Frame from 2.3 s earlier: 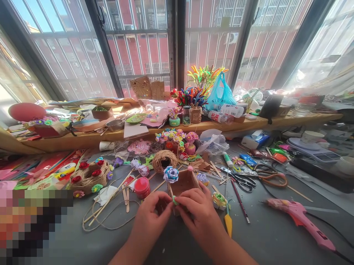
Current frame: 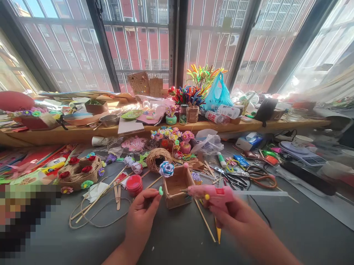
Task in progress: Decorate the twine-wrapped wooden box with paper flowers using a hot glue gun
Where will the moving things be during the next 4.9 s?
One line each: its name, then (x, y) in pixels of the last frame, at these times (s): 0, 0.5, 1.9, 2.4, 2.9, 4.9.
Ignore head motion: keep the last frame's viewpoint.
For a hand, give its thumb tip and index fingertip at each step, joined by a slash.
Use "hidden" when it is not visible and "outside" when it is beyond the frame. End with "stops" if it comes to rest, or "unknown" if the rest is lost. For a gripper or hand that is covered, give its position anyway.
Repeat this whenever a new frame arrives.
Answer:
pink hot glue gun: (220, 197) (203, 197) (204, 200) (205, 201) (205, 203) (272, 207)
small mint-green decoration: (161, 191) (163, 194) (163, 193) (163, 193) (162, 194) (168, 203)
left hand: (160, 195)/(158, 195) (162, 198)/(160, 198) (161, 197)/(160, 197) (160, 197)/(159, 198) (159, 197)/(159, 197) (163, 207)/(164, 208)
right hand: (211, 207)/(205, 204) (195, 206)/(187, 197) (192, 208)/(184, 195) (193, 210)/(185, 195) (191, 210)/(183, 197) (268, 210)/(267, 207)

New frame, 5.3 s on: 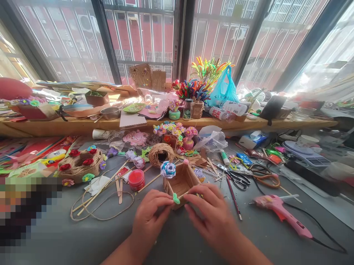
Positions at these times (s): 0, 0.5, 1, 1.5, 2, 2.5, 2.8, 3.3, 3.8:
small mint-green decoration: (176, 199) (174, 196) (174, 197) (178, 196) (177, 194) (172, 187) stops
left hand: (170, 203)/(175, 204) (173, 204)/(177, 205) (174, 204)/(178, 205) (172, 207)/(178, 199) (168, 200)/(178, 196) (167, 199)/(174, 187) (167, 201)/(174, 187) (164, 203)/(168, 185) (166, 203)/(172, 186)
right hand: (191, 204)/(185, 200) (184, 203)/(173, 203) (185, 203)/(175, 202) (198, 195)/(195, 179) (190, 196)/(189, 190) (186, 190)/(186, 189) (186, 189)/(186, 190) (186, 189)/(186, 189) (185, 190)/(186, 187)

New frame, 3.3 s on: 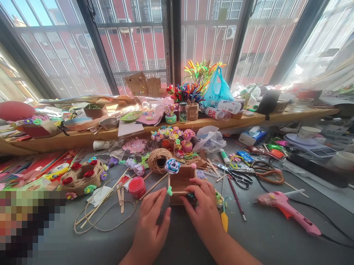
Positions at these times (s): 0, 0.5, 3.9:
right hand: (185, 193)/(185, 193) (185, 195)/(185, 191) (243, 170)/(241, 170)

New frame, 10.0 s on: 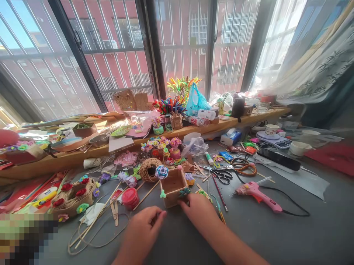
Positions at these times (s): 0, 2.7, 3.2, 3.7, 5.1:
left hand: (166, 214)/(163, 225) (118, 212)/(113, 234) outside (120, 235)/(123, 252) (123, 233)/(120, 240)

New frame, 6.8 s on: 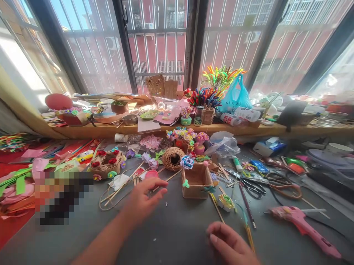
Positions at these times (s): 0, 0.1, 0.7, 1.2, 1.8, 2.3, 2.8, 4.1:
left hand: (166, 188)/(167, 183) (171, 174)/(173, 171) (184, 179)/(184, 168) (186, 181)/(184, 168) (186, 180)/(184, 168) (184, 181)/(184, 169) (185, 184)/(185, 170) (216, 254)/(219, 248)
right hand: (212, 223)/(210, 222) (217, 199)/(217, 196) (193, 185)/(189, 185) (193, 187)/(188, 186) (192, 187)/(188, 187) (196, 185)/(195, 177) (192, 187)/(185, 182) (209, 221)/(199, 221)

